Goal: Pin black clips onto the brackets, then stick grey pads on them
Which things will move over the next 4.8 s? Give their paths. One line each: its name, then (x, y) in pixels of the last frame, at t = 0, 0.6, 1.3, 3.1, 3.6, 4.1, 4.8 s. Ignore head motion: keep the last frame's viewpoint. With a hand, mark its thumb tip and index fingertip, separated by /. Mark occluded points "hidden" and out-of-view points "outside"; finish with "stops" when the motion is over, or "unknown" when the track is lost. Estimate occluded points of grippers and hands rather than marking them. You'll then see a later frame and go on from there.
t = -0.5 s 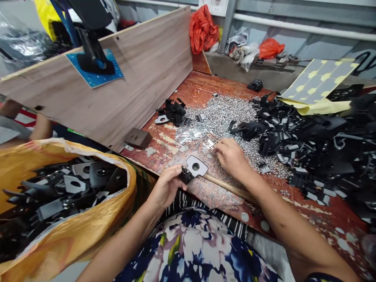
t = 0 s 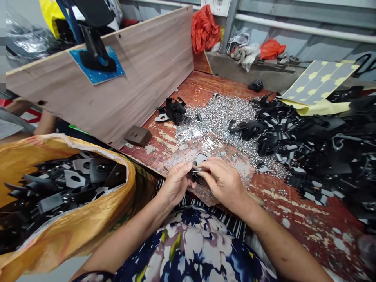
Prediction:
small hammer with wooden handle: (253, 197) (253, 197) (253, 197) (217, 178) stops
black bracket with grey pad: (198, 164) (196, 166) (178, 186) hidden hidden hidden hidden
black plastic bracket: hidden hidden hidden hidden (176, 107) (177, 160) (194, 158)
left hand: (195, 164)/(196, 169) (195, 167)/(187, 175) (174, 181)/(173, 174) unknown
right hand: (202, 170)/(197, 170) (188, 182)/(187, 185) (205, 184)/(204, 178) (219, 180)/(217, 176) (177, 116)/(176, 119) (187, 145)/(186, 151) (201, 153)/(193, 152)

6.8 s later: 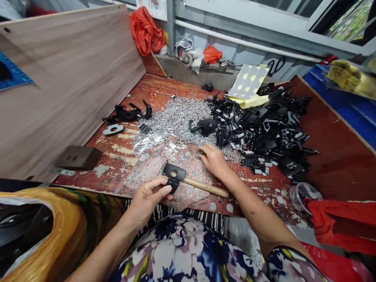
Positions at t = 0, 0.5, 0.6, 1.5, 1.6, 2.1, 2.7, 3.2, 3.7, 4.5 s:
small hammer with wooden handle: (195, 183) (195, 183) (195, 183) (195, 183) (195, 183) (195, 183) (195, 183) (188, 187) (176, 189) (177, 176)
black plastic bracket: (174, 175) (174, 171) (171, 173) (153, 172) (154, 173) (157, 175) (135, 202) (143, 195) (143, 196) hidden
small black clip: (172, 186) (169, 183) (166, 185) (146, 182) (146, 184) (150, 189) (136, 198) hidden hidden hidden
thin metal pin: hidden hidden hidden (173, 152) (161, 170) (153, 185) hidden hidden hidden hidden
left hand: (174, 185)/(173, 187) (177, 184)/(175, 190) (175, 185)/(172, 191) (144, 175)/(146, 182) (144, 171)/(151, 178) (152, 176)/(155, 182) (140, 203)/(133, 199) (141, 190)/(150, 195) (138, 191)/(148, 197) (144, 179)/(152, 177)
right hand: (202, 154)/(197, 152) (183, 185)/(169, 180) (182, 186)/(168, 182) (179, 153)/(172, 156) (174, 166)/(163, 168) (155, 189)/(158, 192) (152, 195)/(149, 194) (192, 188)/(186, 181) (177, 192)/(167, 179) (218, 105)/(206, 102)

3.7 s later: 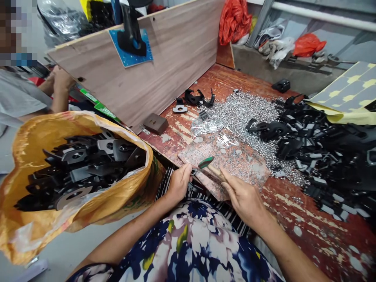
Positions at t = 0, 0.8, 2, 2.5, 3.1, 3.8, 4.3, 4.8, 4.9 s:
small hammer with wooden handle: (226, 180) (234, 169) stops
black plastic bracket: hidden hidden (195, 150) (197, 153) (214, 159) (205, 162) (188, 157) (185, 153) (185, 155)
small black clip: (204, 115) (204, 115) hidden (220, 118) (213, 166) (203, 169) (186, 165) stops
left hand: (191, 166)/(195, 175) (203, 159)/(204, 159) (187, 150)/(192, 152) (195, 154)/(195, 161) (216, 163)/(215, 168) (205, 164)/(205, 169) (189, 163)/(189, 165) (186, 154)/(186, 162) (187, 156)/(184, 166)
right hand: (224, 183)/(218, 168) (322, 108)/(299, 102) (203, 116)/(197, 117) (224, 117)/(219, 118) (219, 162)/(209, 159) (208, 168)/(202, 167) (192, 133)/(192, 138) (188, 150)/(187, 152) (187, 157)/(186, 159)

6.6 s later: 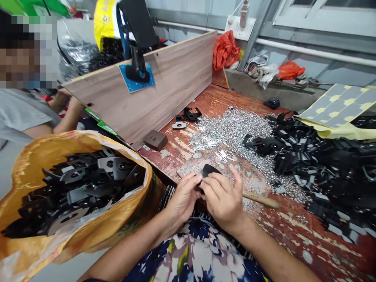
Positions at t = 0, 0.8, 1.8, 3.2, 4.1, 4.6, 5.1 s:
small hammer with wooden handle: (248, 195) (232, 195) (231, 213) stops
black plastic bracket: (209, 172) (189, 189) (203, 196) hidden hidden hidden hidden
black plastic bracket: hidden hidden hidden (198, 125) (232, 185) (234, 179) (254, 196)
black plastic bracket: hidden hidden hidden (195, 137) (215, 139) stops
small black clip: hidden hidden hidden hidden hidden (330, 215) (266, 197)
left hand: (202, 175)/(200, 180) (188, 183)/(191, 186) (197, 178)/(200, 181) (191, 172)/(194, 177) (228, 180)/(222, 177) (235, 191)/(225, 189) (254, 203)/(244, 202)
right hand: (206, 185)/(200, 186) (232, 196)/(235, 197) (212, 208)/(205, 193) (196, 133)/(189, 133) (251, 192)/(245, 177) (331, 223)/(332, 211) (274, 199)/(268, 195)

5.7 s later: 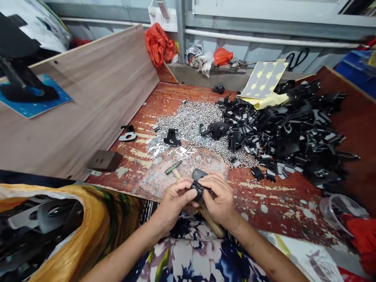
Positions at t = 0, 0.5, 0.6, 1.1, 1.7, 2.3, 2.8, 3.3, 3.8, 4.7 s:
small hammer with wooden handle: (203, 210) (203, 210) (203, 210) (203, 210) (203, 210) (203, 210) (196, 200) (191, 191) (192, 187) (195, 182)
black plastic bracket: (199, 182) (177, 175) (176, 175) (184, 179) (172, 175) (172, 173) (168, 176) (141, 219) (153, 199) (170, 186)
small black clip: (198, 190) (175, 185) (174, 185) (183, 190) (165, 183) (167, 185) (164, 191) (137, 209) hidden hidden
thin metal pin: hidden hidden hidden hidden (182, 146) (169, 182) (166, 188) hidden hidden hidden
left hand: (199, 191)/(199, 194) (177, 186)/(177, 187) (175, 186)/(175, 188) (190, 192)/(181, 198) (170, 179)/(162, 188) (166, 173)/(171, 179) (166, 180)/(169, 185) (133, 203)/(140, 202) (149, 190)/(155, 199) (156, 187)/(164, 182)
right hand: (202, 188)/(196, 188) (190, 150)/(187, 152) (188, 148)/(188, 152) (189, 191)/(192, 190) (189, 150)/(188, 153) (173, 180)/(174, 183) (170, 190)/(168, 195) (202, 197)/(204, 197) (204, 197)/(193, 182) (182, 189)/(176, 187)

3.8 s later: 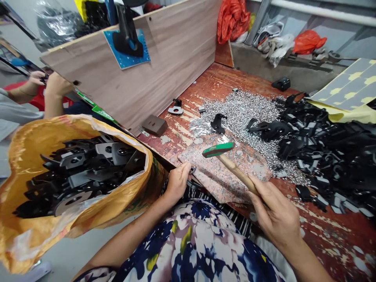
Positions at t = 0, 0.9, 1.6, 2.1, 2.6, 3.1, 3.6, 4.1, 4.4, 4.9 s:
black plastic bracket: (191, 174) (216, 169) hidden hidden hidden hidden hidden hidden hidden hidden
black plastic bracket: (218, 123) (218, 123) (217, 121) (223, 176) (230, 183) (226, 183) (228, 184) (235, 182) (224, 172) (223, 166)
small black clip: hidden hidden hidden hidden hidden hidden (320, 180) (305, 155) (264, 160) (224, 173)
left hand: (191, 164)/(192, 175) (205, 165)/(208, 163) (202, 164)/(200, 159) (224, 174)/(218, 170) (231, 179)/(224, 175) (226, 176)/(222, 176) (227, 184)/(222, 178) (235, 185)/(227, 186) (224, 176)/(222, 177) (225, 172)/(227, 176)
right hand: (250, 194)/(246, 175) (229, 176)/(223, 172) (225, 128)/(221, 129) (370, 150)/(372, 132) outside/(369, 146) (326, 199)/(314, 191) (319, 181)/(319, 176) (309, 161)/(300, 148) (261, 159)/(255, 156) (226, 167)/(219, 161)

